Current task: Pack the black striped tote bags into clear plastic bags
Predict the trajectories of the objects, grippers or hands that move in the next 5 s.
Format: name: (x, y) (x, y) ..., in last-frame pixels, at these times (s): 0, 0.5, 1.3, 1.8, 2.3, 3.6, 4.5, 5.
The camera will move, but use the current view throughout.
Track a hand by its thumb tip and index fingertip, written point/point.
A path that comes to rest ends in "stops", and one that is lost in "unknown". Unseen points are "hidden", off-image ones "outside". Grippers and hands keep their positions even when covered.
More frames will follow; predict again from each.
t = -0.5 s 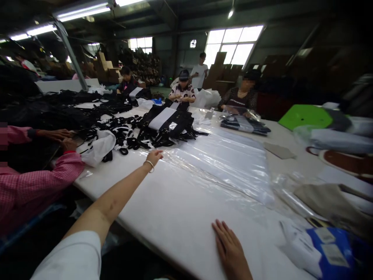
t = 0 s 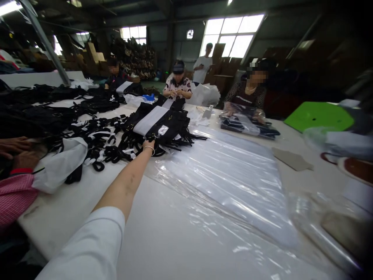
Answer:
black striped tote with gold buckles: (159, 119) (170, 119) (189, 253) outside (193, 267) (180, 225) (183, 231) (195, 277)

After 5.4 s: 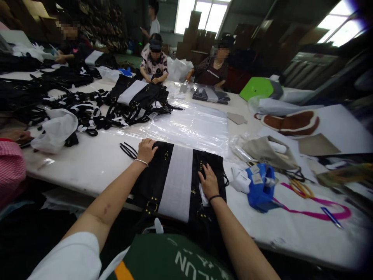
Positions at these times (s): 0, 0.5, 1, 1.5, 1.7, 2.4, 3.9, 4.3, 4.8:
left hand: (158, 146)/(157, 141) (157, 144)/(155, 146) (157, 146)/(157, 144) (152, 142)/(152, 144) (153, 143)/(153, 144) (154, 169)/(155, 163) (147, 158)/(151, 156) (150, 175)/(151, 181) (155, 163)/(156, 156)
right hand: (201, 170)/(204, 162) (202, 172)/(203, 165) (202, 172)/(203, 165) (202, 172)/(202, 165) (202, 172)/(202, 165) (195, 155)/(196, 149) (159, 138)/(162, 145) stops

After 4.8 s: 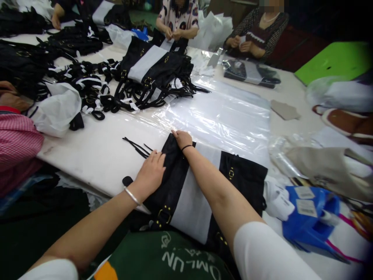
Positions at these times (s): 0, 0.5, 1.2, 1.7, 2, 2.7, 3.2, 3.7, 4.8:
black striped tote with gold buckles: (195, 191) (192, 191) (184, 184) (186, 186) (186, 185) (198, 191) (202, 193) (196, 188) (187, 187)
left hand: (166, 166)/(168, 156) (171, 150)/(173, 137) (162, 151)/(163, 138) (164, 151)/(164, 138) (174, 146)/(174, 137) (252, 195)/(235, 191) (246, 191)/(237, 195) (245, 188)/(237, 193) (252, 170)/(247, 163)
right hand: (172, 130)/(175, 136) (183, 125)/(180, 128) (238, 158)/(237, 163) (243, 199)/(248, 193) (248, 204)/(249, 195) (258, 224)/(262, 209) (251, 195)/(248, 182) (232, 184)/(232, 186) (230, 181)/(224, 175)

